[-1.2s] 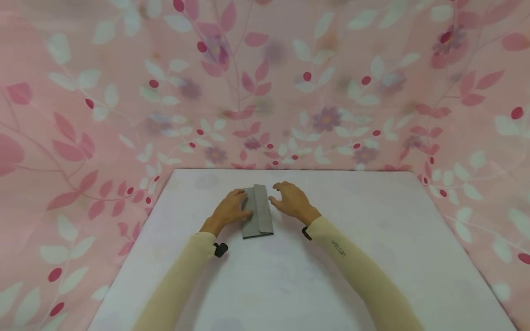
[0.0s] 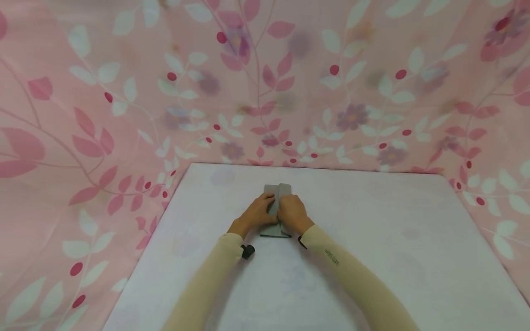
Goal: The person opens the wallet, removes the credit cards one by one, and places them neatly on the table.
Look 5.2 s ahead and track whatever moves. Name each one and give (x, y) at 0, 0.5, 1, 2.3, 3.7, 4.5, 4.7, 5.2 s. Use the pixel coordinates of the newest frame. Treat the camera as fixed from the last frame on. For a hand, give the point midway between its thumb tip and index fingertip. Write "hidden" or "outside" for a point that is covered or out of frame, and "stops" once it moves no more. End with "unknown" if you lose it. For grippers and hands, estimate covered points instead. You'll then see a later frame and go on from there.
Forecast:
gray folding wallet: (277, 211) (280, 211) (284, 211) (269, 211) (263, 212) stops
black VIP card: hidden hidden hidden (258, 197) hidden (255, 196) (256, 196) (268, 193)
left hand: (274, 208) (275, 208) (282, 215) (239, 201) stops
right hand: (281, 210) (298, 202) (295, 207) (293, 201) unknown

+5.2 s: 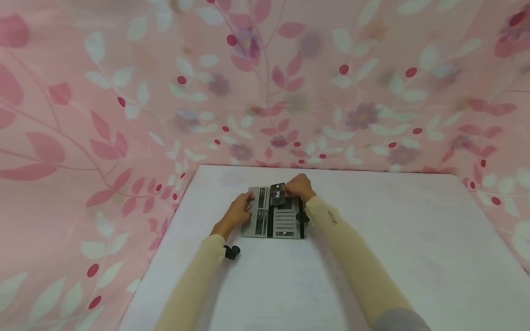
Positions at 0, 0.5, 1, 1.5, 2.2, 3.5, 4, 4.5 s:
black VIP card: (277, 194) (294, 183) (333, 190) (339, 198) stops
right hand: (283, 189) (301, 178) (340, 186) (345, 195) (342, 198) (265, 195) (265, 195) unknown

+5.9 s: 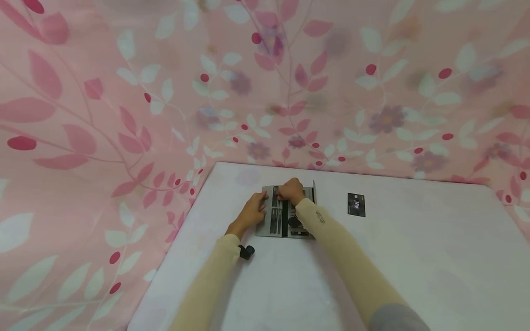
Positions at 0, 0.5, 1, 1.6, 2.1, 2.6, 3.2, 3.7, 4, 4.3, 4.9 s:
black VIP card: (277, 197) (280, 196) (286, 195) (322, 184) (374, 203) (378, 207) stops
right hand: (279, 193) (285, 192) (290, 190) (328, 180) (380, 198) (385, 203) (380, 205) (374, 199) (336, 189) (292, 202) (285, 217)

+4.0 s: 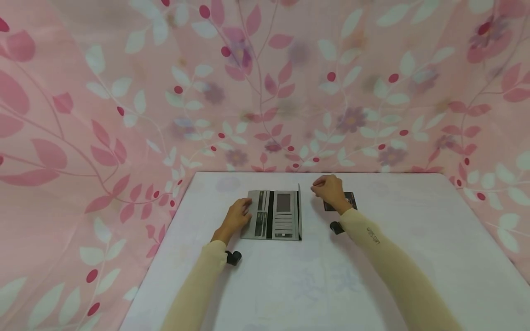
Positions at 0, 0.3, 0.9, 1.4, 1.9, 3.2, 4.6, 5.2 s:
black VIP card: hidden (264, 224) (264, 224) (263, 223) (263, 222) (266, 222) (346, 194) (367, 202)
right hand: (311, 188) (271, 203) (266, 218) (263, 218) (262, 217) (267, 215) (351, 187) (375, 196)

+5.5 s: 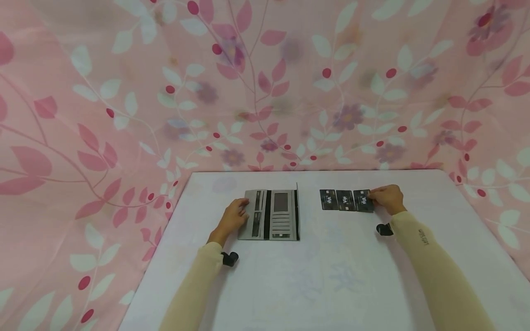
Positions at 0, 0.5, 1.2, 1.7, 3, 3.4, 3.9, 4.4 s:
right hand: (370, 196) (368, 195) (365, 196) (319, 179) (258, 199) (255, 200) (262, 197) (271, 194)

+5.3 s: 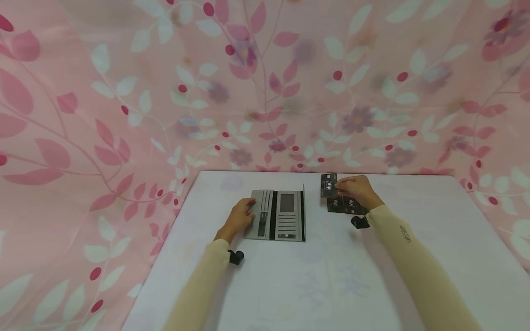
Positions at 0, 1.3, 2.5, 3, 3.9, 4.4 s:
black VIP card: (329, 185) (385, 204) stops
right hand: (336, 185) (394, 204) (377, 198) (288, 200) (266, 215) (264, 215)

